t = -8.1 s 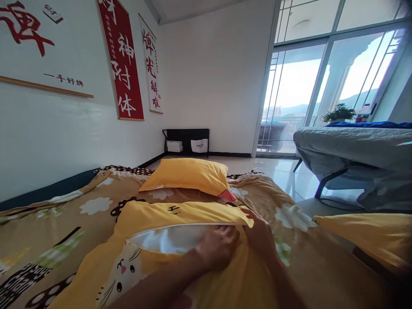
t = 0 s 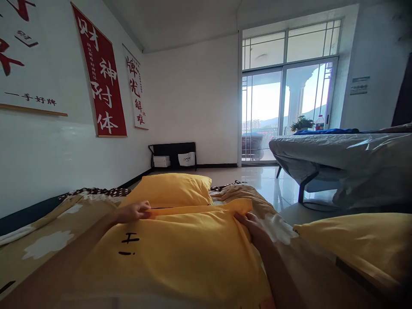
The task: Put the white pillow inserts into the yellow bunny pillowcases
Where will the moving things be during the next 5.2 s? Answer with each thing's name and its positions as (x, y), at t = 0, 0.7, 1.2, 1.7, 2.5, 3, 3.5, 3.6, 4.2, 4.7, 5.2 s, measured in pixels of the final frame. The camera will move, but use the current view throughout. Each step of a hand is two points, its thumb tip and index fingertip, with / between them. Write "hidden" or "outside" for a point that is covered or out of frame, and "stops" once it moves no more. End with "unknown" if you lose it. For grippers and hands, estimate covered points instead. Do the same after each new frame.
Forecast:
yellow bunny pillowcase: (180, 257) (171, 263) (176, 257) (169, 261) (180, 262) (178, 269) (129, 277) (117, 286) (106, 300) (130, 269) outside
white pillow insert: hidden hidden hidden hidden hidden hidden hidden hidden hidden outside (123, 258)
left hand: (154, 217)/(148, 222) (140, 198)/(134, 210) (139, 209)/(132, 216) (134, 211)/(127, 220) (143, 212)/(133, 219) (133, 216)/(122, 226) (80, 200)/(66, 213) (72, 198)/(59, 216) (58, 210)/(62, 217) (76, 202)/(74, 211) (129, 303)/(146, 274)
right hand: (234, 213)/(234, 214) (233, 215)/(229, 218) (244, 206)/(243, 213) (223, 219)/(223, 218) (241, 217)/(238, 213) (233, 214)/(237, 219) (218, 196)/(224, 200) (210, 190)/(218, 186) (202, 178)/(208, 172) (206, 163)/(210, 168) outside/(155, 283)

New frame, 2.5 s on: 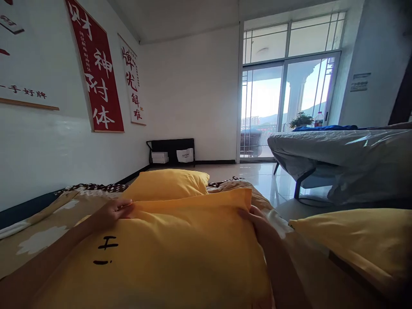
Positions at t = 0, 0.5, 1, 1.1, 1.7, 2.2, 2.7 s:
yellow bunny pillowcase: (174, 257) (172, 264) (119, 273) (105, 283) (93, 297) (122, 264) (128, 305)
white pillow insert: hidden hidden hidden hidden hidden outside (116, 253)
left hand: (136, 207)/(127, 214) (126, 212)/(115, 222) (68, 195)/(54, 208) (59, 193)/(45, 212) (44, 205)/(49, 213) (65, 197)/(64, 206) (122, 297)/(140, 269)
right hand: (236, 213)/(233, 209) (229, 210)/(233, 214) (213, 191)/(219, 196) (205, 185)/(213, 181) (196, 173)/(203, 166) (202, 158)/(206, 163) outside/(149, 277)

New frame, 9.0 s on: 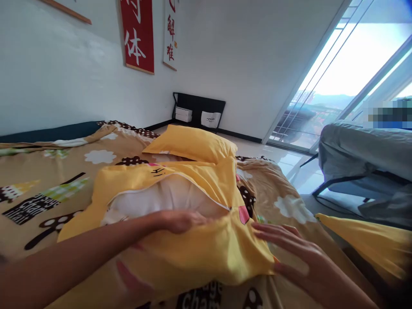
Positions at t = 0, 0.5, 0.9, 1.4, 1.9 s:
yellow bunny pillowcase: (174, 240) (168, 231) (163, 225) (161, 233) (169, 227)
white pillow insert: (167, 197) (156, 187) (175, 180) (168, 192) (174, 187)
left hand: (202, 214)/(200, 230) (172, 196)/(166, 204) (162, 182)/(159, 190) (149, 200)/(141, 202) (142, 195)/(137, 200)
right hand: (266, 257)/(254, 232) (253, 240)/(252, 249) (254, 231)/(250, 228) unknown

